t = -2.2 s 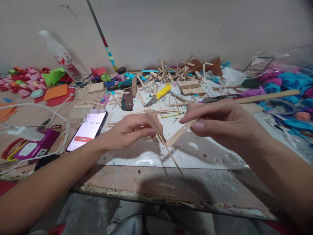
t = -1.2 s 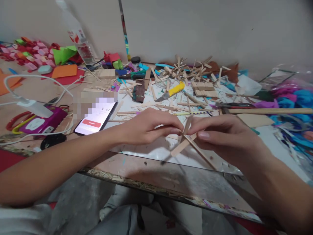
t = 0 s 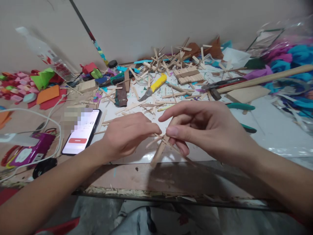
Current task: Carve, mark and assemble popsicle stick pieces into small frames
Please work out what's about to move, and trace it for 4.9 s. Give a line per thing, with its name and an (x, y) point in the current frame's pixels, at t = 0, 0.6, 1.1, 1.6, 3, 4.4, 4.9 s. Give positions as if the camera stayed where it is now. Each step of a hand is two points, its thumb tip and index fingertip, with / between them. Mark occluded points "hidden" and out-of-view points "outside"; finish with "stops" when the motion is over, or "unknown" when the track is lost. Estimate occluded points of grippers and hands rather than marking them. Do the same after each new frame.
crossed popsicle stick frame: (163, 139) (163, 140) (161, 127) (157, 117) (152, 123) (148, 118) (149, 119)
flat popsicle stick: (160, 149) (161, 147) (155, 132) (154, 118) (155, 125) (170, 109) (171, 100)
left hand: (150, 134)/(163, 139) (154, 136)/(159, 141) (153, 122)/(150, 112) (156, 122)/(155, 113) (151, 119)/(154, 122) (152, 116)/(150, 118) (148, 113)/(152, 108)
right hand: (160, 131)/(162, 127) (161, 127)/(173, 133) (168, 119)/(172, 124) (166, 119)/(165, 118) (168, 123)/(171, 123) (175, 106)/(183, 103) (170, 105)/(165, 113)

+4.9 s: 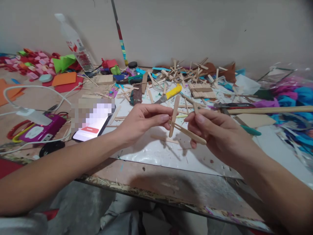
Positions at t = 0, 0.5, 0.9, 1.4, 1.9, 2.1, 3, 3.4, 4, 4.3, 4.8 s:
crossed popsicle stick frame: (174, 124) (170, 123) (172, 126) (171, 127) (175, 128) (175, 132) (176, 135) (176, 136) (178, 134) (178, 134) (179, 136)
flat popsicle stick: (197, 111) (183, 130) (181, 132) (179, 134) (175, 132) (171, 137) (170, 139) (170, 140) (172, 137) (172, 139) (172, 141)
left hand: (174, 119)/(178, 114) (172, 117)/(176, 114) (172, 120)/(181, 119) (173, 121)/(184, 120) (175, 123)/(184, 117) (178, 130)/(186, 119) (179, 132)/(183, 125) (179, 134)/(182, 126) (176, 135)/(183, 128) (178, 136)/(184, 129) (178, 136)/(187, 132)
right hand: (194, 115)/(187, 121) (184, 132)/(176, 132) (188, 133)/(186, 132) (181, 135)/(181, 135) (182, 133)/(179, 133) (182, 136)/(183, 134) (184, 135)/(189, 148) (184, 133)/(188, 146) (184, 132)/(191, 147) (184, 132)/(190, 147) (187, 135)/(190, 147)

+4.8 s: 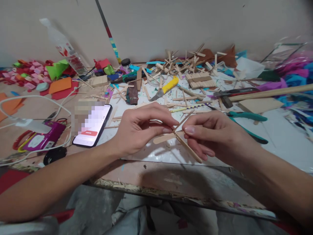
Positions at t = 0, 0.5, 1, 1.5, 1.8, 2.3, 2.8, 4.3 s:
flat popsicle stick: (168, 137) (173, 145) (170, 147) (169, 137) (170, 137) (173, 133) (175, 133) hidden
left hand: (173, 131)/(181, 126) (176, 138)/(181, 132) (176, 135)/(181, 133) (175, 132)/(180, 128) (176, 131)/(184, 126) (173, 129)/(177, 116) (175, 131)/(178, 119) (174, 136)/(173, 123)
right hand: (182, 129)/(188, 141) (185, 134)/(192, 146) (181, 134)/(188, 146) (182, 127)/(187, 139) (182, 126)/(185, 138) (187, 129)/(191, 139) (187, 129)/(195, 141) (177, 134)/(181, 143)

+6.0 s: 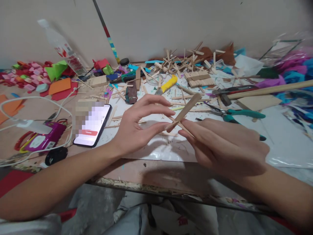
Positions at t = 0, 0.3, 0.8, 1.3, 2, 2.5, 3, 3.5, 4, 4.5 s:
crossed popsicle stick frame: (178, 121) (174, 123) (173, 125) (173, 127) (171, 120) (171, 123) (175, 121) (176, 125) (174, 125) (174, 111)
left hand: (175, 128)/(178, 117) (173, 127)/(177, 122) (169, 128)/(180, 115) (171, 128)/(174, 111) (171, 124)/(173, 101) (172, 129)/(178, 107) (171, 122)/(173, 124) (172, 127)/(175, 129) (173, 128)/(175, 128) (166, 111)/(166, 115)
right hand: (179, 132)/(175, 130) (182, 130)/(174, 131) (175, 130)/(175, 137) (174, 133)/(175, 144) (175, 126)/(183, 142) (171, 130)/(170, 136) (178, 124)/(172, 134) (178, 130)/(181, 141) (178, 123)/(175, 136) (177, 117)/(180, 128)

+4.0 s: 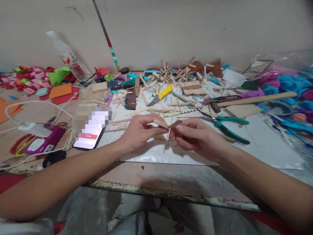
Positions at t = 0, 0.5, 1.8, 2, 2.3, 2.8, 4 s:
crossed popsicle stick frame: (170, 129) (170, 116) (190, 94) (196, 88) (210, 80) hidden hidden
small popsicle stick cross: hidden hidden hidden hidden hidden (155, 113) (170, 119)
left hand: (169, 131)/(170, 131) (163, 115)/(162, 119) (162, 137)/(160, 138) (163, 139)/(161, 140) (163, 135)/(161, 137) (151, 107)/(154, 109) (164, 118)/(165, 117)
right hand: (173, 127)/(170, 138) (172, 121)/(175, 131) (196, 98)/(199, 92) (203, 91)/(204, 89) (211, 86)/(213, 83) (199, 95)/(195, 92) (175, 121)/(173, 131)

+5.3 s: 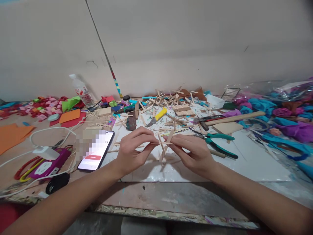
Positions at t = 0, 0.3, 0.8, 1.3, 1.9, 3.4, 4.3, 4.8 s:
small popsicle stick cross: (164, 144) (163, 145) (160, 135) (164, 141) (140, 122) (157, 132) stops
notched popsicle stick piece: hidden hidden hidden hidden (163, 147) (189, 126) stops
left hand: (157, 142)/(159, 144) (158, 144)/(162, 144) (155, 136)/(154, 136) (160, 142)/(159, 142) (144, 124)/(139, 126) (160, 140)/(157, 132) (157, 137)/(157, 128) (157, 136)/(158, 129)
right hand: (171, 146)/(167, 146) (170, 146)/(165, 144) (169, 139)/(167, 138) (167, 141)/(164, 140) (164, 153)/(163, 156) (175, 128)/(176, 129) (172, 130)/(172, 132) (173, 130)/(173, 132)

